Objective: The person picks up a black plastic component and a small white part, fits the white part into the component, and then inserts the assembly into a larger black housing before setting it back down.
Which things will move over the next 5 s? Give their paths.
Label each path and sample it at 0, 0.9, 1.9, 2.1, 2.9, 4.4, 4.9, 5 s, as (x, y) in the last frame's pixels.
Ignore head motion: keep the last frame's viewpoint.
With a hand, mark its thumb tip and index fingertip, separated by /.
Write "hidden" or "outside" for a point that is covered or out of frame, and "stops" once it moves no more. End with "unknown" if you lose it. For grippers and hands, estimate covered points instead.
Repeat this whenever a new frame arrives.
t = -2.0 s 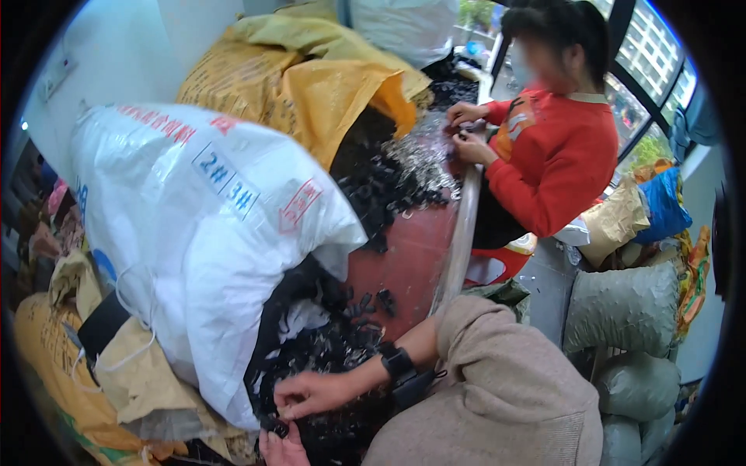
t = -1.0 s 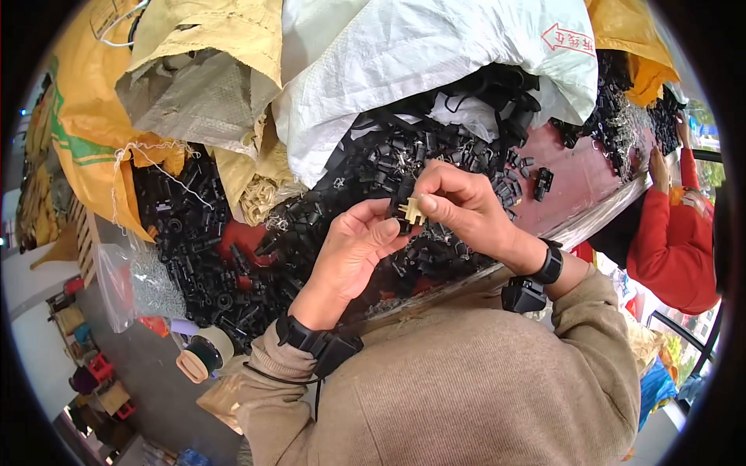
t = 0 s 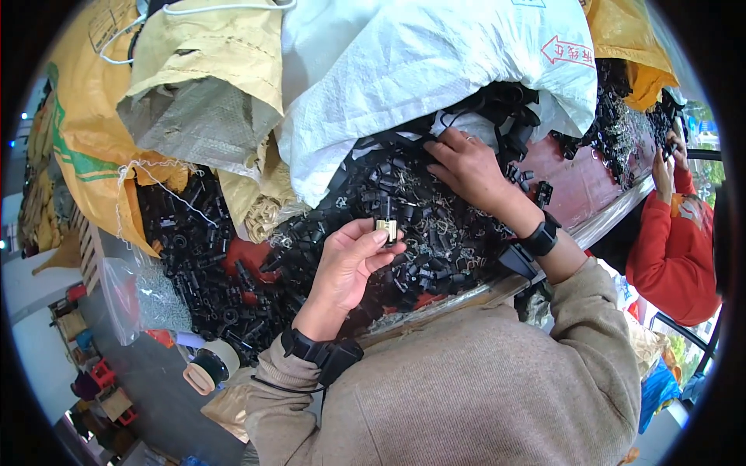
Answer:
black plastic component: (386, 217) (385, 212) (398, 218) (397, 226) hidden (386, 233) (391, 240) (398, 243)
small black clip with metal spring: hidden (436, 183) (413, 229) (412, 236) hidden hidden hidden hidden
large black plastic housing: hidden hidden hidden hidden hidden (433, 229) (474, 205) (468, 227)
left hand: (381, 232)/(387, 225) (380, 226)/(385, 218) (397, 234)/(398, 221) (396, 236)/(397, 221) (401, 238)/(413, 235) (387, 242)/(393, 216) (386, 249)/(382, 230) (395, 251)/(392, 233)
right hand: (437, 166)/(434, 147) (439, 183)/(430, 178) (422, 230)/(414, 208) (417, 248)/(403, 222) (409, 261)/(404, 231) (432, 250)/(424, 211) (482, 222)/(471, 191) (470, 242)/(458, 209)

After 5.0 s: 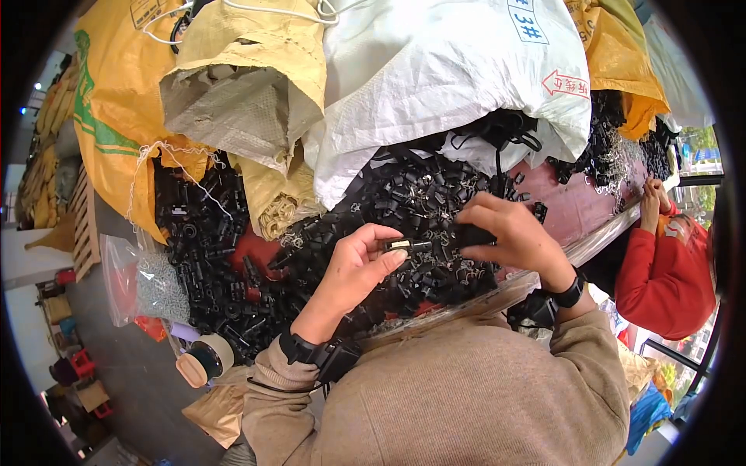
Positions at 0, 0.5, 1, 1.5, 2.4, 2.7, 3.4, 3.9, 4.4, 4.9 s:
large black plastic housing: (472, 236) (443, 252) (437, 256) (425, 248) (432, 256) (440, 248) (438, 266) (569, 317) hidden hidden
left hand: (405, 252)/(403, 237) (407, 258)/(407, 244) (411, 258)/(410, 243) (405, 245)/(405, 235) (422, 257)/(398, 205) (432, 254)/(408, 204) (427, 219)/(432, 185) (396, 241)/(402, 220) (386, 256)/(386, 235) (410, 260)/(410, 237)
right hand: (473, 251)/(464, 219) (442, 274)/(433, 237) (437, 272)/(428, 238) (422, 264)/(420, 231) (436, 301)/(403, 229) (448, 293)/(425, 211) (439, 295)/(419, 253) (580, 303)/(555, 295) (544, 270)/(550, 259) (517, 238)/(521, 221)

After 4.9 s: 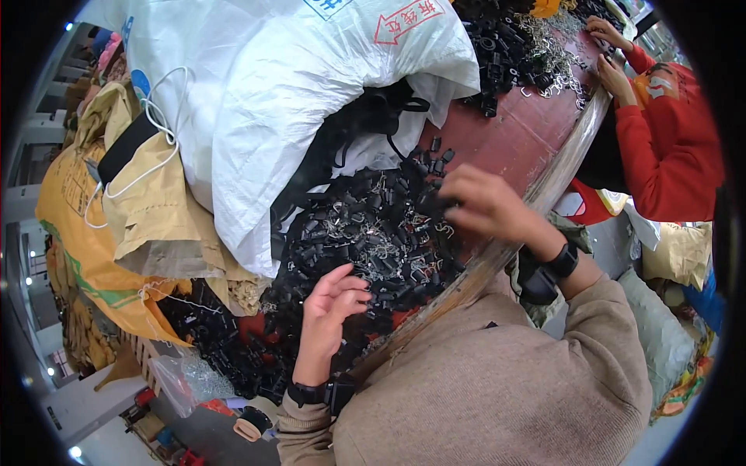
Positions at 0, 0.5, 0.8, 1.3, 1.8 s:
black plastic component: hidden (395, 285) (414, 285) (440, 274) (434, 258)
left hand: (351, 291)/(349, 267) (405, 288)/(409, 265) (421, 291)/(426, 271) (452, 285)/(450, 269) (444, 261)/(442, 248)
right hand: (454, 216)/(448, 197) (449, 188)/(444, 155) (447, 212)/(430, 175) (461, 233)/(423, 185) (434, 241)/(405, 210)

